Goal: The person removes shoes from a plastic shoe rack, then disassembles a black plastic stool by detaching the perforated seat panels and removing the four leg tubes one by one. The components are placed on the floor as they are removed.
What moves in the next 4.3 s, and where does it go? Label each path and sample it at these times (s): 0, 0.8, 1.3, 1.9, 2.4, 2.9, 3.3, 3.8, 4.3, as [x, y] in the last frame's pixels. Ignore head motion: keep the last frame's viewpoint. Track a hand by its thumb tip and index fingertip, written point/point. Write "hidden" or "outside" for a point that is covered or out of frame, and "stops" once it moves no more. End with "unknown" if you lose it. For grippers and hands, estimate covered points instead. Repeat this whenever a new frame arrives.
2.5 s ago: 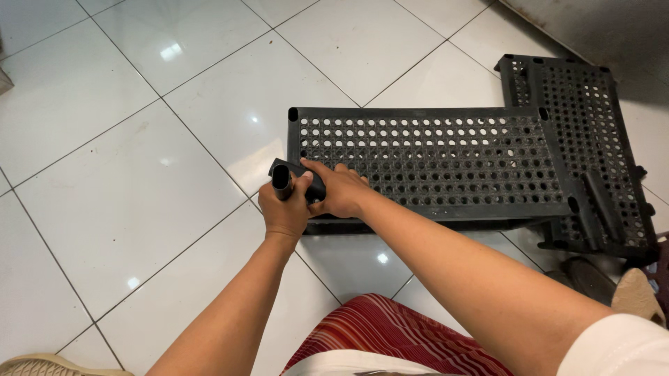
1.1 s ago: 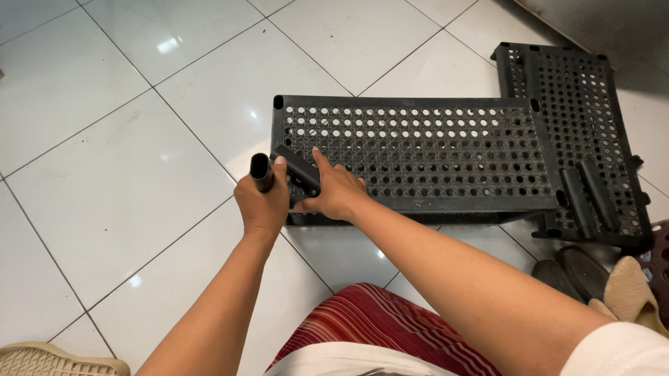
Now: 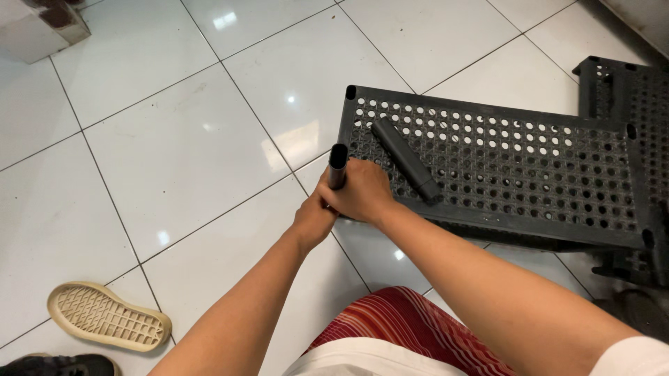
black perforated plastic rack: [491, 172] [491, 171] [492, 174] [485, 166] [489, 163] [487, 179] [463, 171] [488, 184] [446, 173]
black plastic leg tube: [406, 160] [406, 160] [406, 160] [406, 160] [406, 160] [391, 167] [564, 179] [585, 307] [549, 307]
black plastic leg tube: [337, 170] [335, 167] [329, 169] [329, 160] [304, 125] [409, 152] [576, 231] [608, 334] [614, 335]
left hand: [342, 203]/[335, 178] [336, 208]/[336, 195] [346, 195]/[329, 160] [344, 197]/[334, 173] [346, 192]/[337, 174] [348, 193]/[336, 155] [323, 180]/[307, 154] [470, 217]/[468, 173] [449, 235]/[478, 194]
right hand: [323, 185]/[337, 185] [323, 175]/[337, 180] [351, 128]/[323, 175] [335, 141]/[330, 169] [309, 110]/[312, 147] [381, 159]/[417, 134] [529, 201]/[536, 205] [586, 339]/[606, 323] [592, 272]/[571, 252]

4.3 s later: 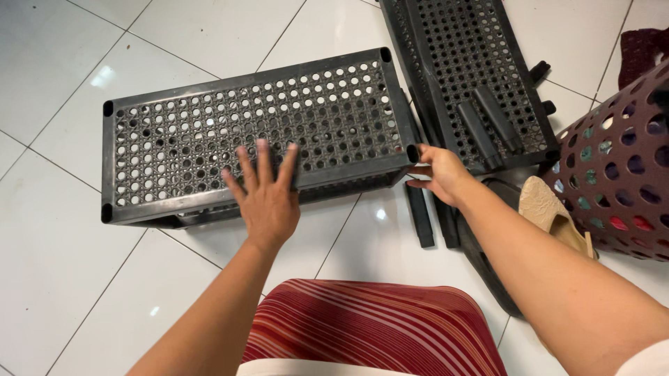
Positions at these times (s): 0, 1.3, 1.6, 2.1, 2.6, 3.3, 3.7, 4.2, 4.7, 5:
black perforated plastic rack: [256, 138] [207, 147] [219, 161] [205, 146] [211, 153] [211, 158] [199, 167] [214, 195] [238, 222] [238, 205]
left hand: [285, 192]/[277, 145] [310, 171]/[342, 189] [341, 181]/[338, 226] [352, 77]/[323, 65] [351, 86]/[334, 95] [354, 68]/[327, 83] [357, 76]/[326, 70] [351, 135]/[328, 100] [403, 161]/[381, 119] [423, 211]/[416, 138]
right hand: [424, 160]/[407, 151] [358, 206]/[351, 194] [374, 133]/[356, 153] [347, 141]/[343, 129] [350, 112]/[343, 100] [349, 94]/[343, 80] [369, 66]/[341, 100] [379, 133]/[373, 141] [430, 142]/[408, 155] [421, 142]/[405, 150]

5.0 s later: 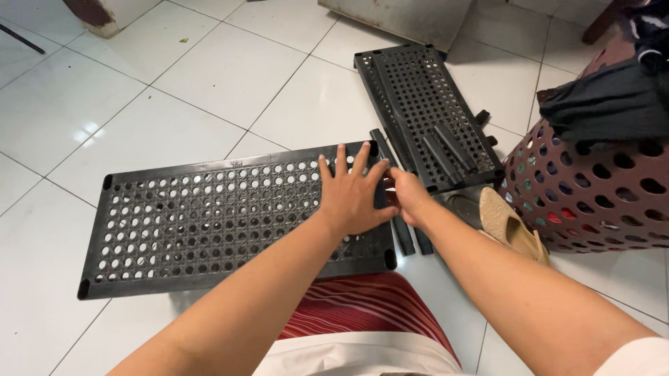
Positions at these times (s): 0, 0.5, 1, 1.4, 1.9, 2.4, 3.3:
black perforated plastic rack: [238, 219] [227, 217] [215, 222] [214, 217] [225, 226] [221, 235] [237, 195]
left hand: [391, 217]/[382, 161] [385, 235]/[372, 194] [371, 242]/[364, 228] [373, 230]/[359, 213] [394, 208]/[373, 196] [379, 208]/[371, 188] [125, 225]/[111, 257]
right hand: [389, 168]/[377, 175] [379, 215]/[367, 206] [371, 272]/[367, 263] [355, 267]/[357, 253] [381, 267]/[378, 260] [375, 264]/[365, 267] [372, 170]/[377, 153]

